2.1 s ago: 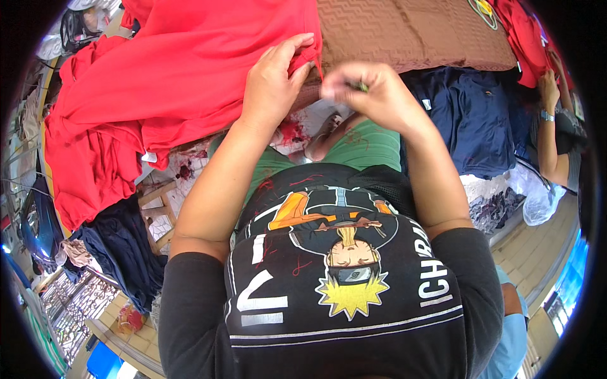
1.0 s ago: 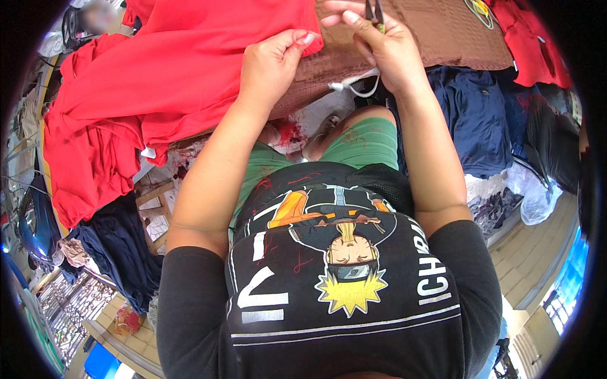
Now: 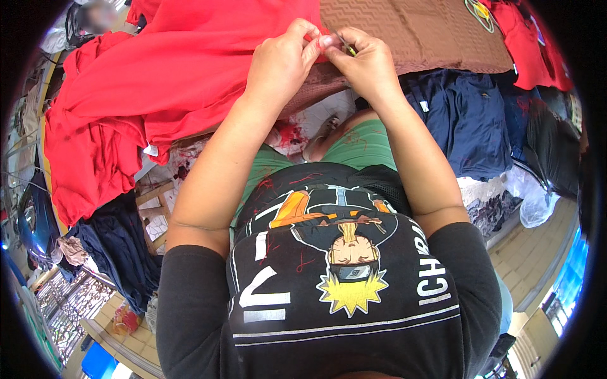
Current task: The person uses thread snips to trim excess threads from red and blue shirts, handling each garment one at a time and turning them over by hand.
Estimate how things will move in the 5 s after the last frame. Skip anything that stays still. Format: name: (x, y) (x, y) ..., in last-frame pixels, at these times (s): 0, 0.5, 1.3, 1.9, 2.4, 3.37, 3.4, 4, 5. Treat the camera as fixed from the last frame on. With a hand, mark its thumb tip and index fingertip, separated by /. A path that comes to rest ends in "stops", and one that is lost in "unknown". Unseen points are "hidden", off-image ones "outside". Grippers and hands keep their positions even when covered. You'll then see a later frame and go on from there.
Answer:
yellow-green thread snips: (346, 45) (360, 40) (353, 64) (349, 68) (354, 70) (351, 101) (353, 110) (330, 107) (362, 106)
left hand: (325, 41)/(310, 38) (334, 58)/(329, 50) (324, 54)/(321, 55) (324, 55)/(321, 56) (307, 87)/(306, 82) (296, 121)/(287, 115) (294, 131)/(286, 124) (285, 119)/(274, 113) (289, 111)/(284, 104)
right hand: (319, 49)/(326, 40) (333, 49)/(339, 48) (346, 70)/(354, 67) (340, 72)/(353, 74) (346, 70)/(356, 72) (335, 113)/(330, 101) (339, 123)/(334, 111) (313, 123)/(311, 119) (344, 110)/(343, 109)

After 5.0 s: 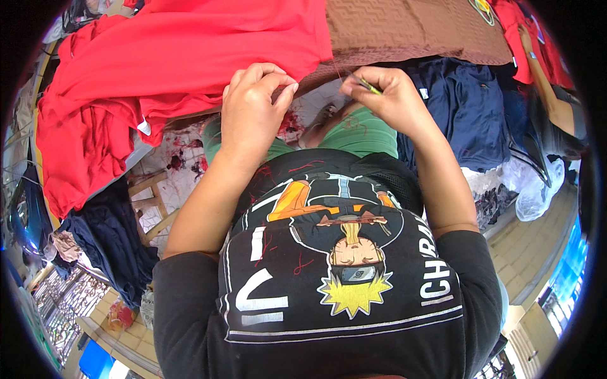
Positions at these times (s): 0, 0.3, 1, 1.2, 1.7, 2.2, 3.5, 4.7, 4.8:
yellow-green thread snips: (366, 85) (364, 89) (333, 86) (330, 86) (325, 81) (443, 11) (343, 27) (328, 40) (333, 38)
left hand: (291, 88)/(286, 80) (290, 92)/(288, 84) (297, 99)/(298, 90) (297, 99)/(298, 90) (302, 106)/(298, 101) (314, 38)/(332, 31) (304, 59)/(289, 38) (299, 39)/(303, 20) (299, 41)/(301, 25)
right hand: (348, 88)/(346, 88) (350, 91)/(354, 84) (326, 96)/(333, 84) (323, 96)/(329, 83) (321, 90)/(329, 78) (421, 5)/outside (323, 28)/(324, 43) (302, 54)/(301, 51) (304, 52)/(307, 54)

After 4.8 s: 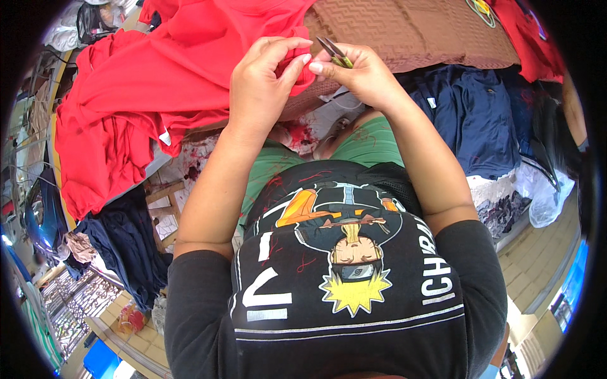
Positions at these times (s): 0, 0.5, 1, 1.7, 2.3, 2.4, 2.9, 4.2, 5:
red long-sleeved shirt: (211, 57) (206, 57) (206, 58) (205, 60) (206, 53) (204, 52) (204, 53) outside (273, 28)
yellow-green thread snips: (336, 54) (348, 70) (326, 70) (368, 41) (344, 46) (340, 52) (329, 66) hidden (456, 22)
left hand: (304, 59)/(305, 44) (293, 53)/(288, 49) (281, 45)/(292, 57) (316, 110)/(314, 69) (285, 64)/(289, 57) (282, 65)/(289, 59) (288, 73)/(295, 68) (115, 15)/(91, 15) (219, 45)/(199, 42)
right hand: (310, 69)/(313, 70) (323, 80)/(324, 73) (316, 79)/(322, 65) (343, 47)/(352, 33) (333, 55)/(337, 45) (330, 61)/(332, 53) (328, 75)/(328, 63) unknown

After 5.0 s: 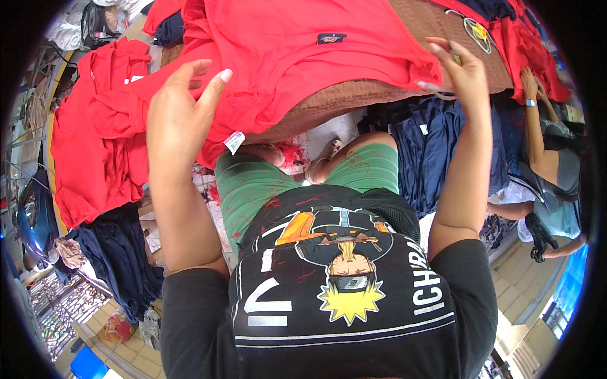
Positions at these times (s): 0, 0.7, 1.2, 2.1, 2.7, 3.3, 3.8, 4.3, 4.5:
red long-sleeved shirt: (275, 55) (284, 54) (277, 48) (276, 59) (269, 71) (278, 81) (261, 79) (266, 69) (274, 65)
yellow-green thread snips: (453, 55) (385, 36) (349, 52) (369, 62) (371, 72) (396, 55) (359, 83) (396, 53) (400, 56)
left hand: (224, 73)/(203, 66) (276, 68)/(254, 33) (321, 71)/(327, 62) (348, 68)/(344, 57) (343, 62)/(338, 58) (151, 39)/(226, 52) (199, 94)/(193, 72) (266, 112)/(265, 90) (263, 85)/(263, 71)
right hand: (433, 46)/(426, 41) (365, 35)/(354, 30) (344, 52)/(336, 41) (354, 62)/(354, 56) (369, 75)/(368, 66) (390, 57)/(387, 43) (351, 88)/(345, 63) (394, 55)/(390, 42) (385, 52)/(384, 36)

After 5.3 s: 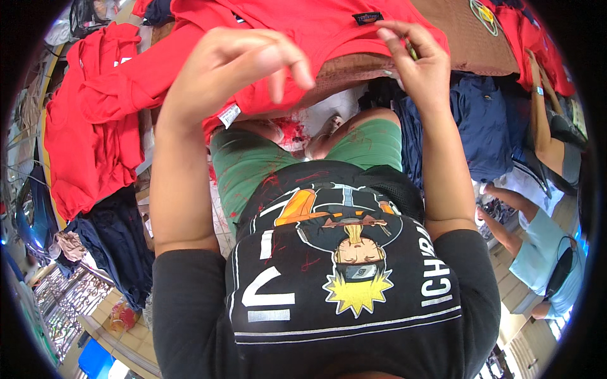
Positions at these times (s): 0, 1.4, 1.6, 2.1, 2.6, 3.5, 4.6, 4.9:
red long-sleeved shirt: (261, 24) (254, 47) (251, 48) (241, 51) (240, 53) (253, 52) stops
yellow-green thread snips: (409, 46) (354, 54) (351, 56) (356, 76) (338, 74) (356, 80) (338, 82) (337, 89)
left hand: (275, 54)/(280, 90) (323, 74)/(315, 67) (322, 69)/(312, 68) (322, 62)/(316, 68) (321, 63)/(316, 69) (314, 104)/(312, 68) (302, 96)/(297, 81) (298, 83)/(295, 80)
right hand: (382, 33)/(379, 23) (334, 57)/(330, 49) (336, 61)/(332, 45) (347, 83)/(347, 71) (334, 81)/(337, 69) (331, 87)/(334, 83) (314, 95)/(320, 89) (314, 99)/(317, 89)

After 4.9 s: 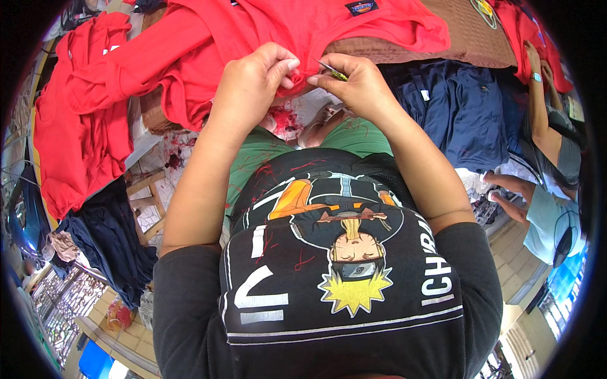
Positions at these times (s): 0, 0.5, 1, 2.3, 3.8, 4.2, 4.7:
red long-sleeved shirt: (249, 36) (248, 37) (245, 39) (245, 39) (243, 42) stops
yellow-green thread snips: (335, 73) (335, 77) (340, 80) (366, 61) (355, 84) (344, 85) (333, 93)
left hand: (295, 66)/(292, 64) (297, 78)/(292, 72) (291, 60)/(292, 65) (300, 66)/(299, 61) (314, 71)/(312, 70) (314, 70)/(313, 68) (307, 81)/(304, 75)
right hand: (311, 83)/(313, 73) (317, 82)/(318, 68) (319, 84)/(319, 72) (337, 67)/(335, 77) (344, 92)/(347, 77) (338, 95)/(340, 80) (336, 98)/(338, 80)

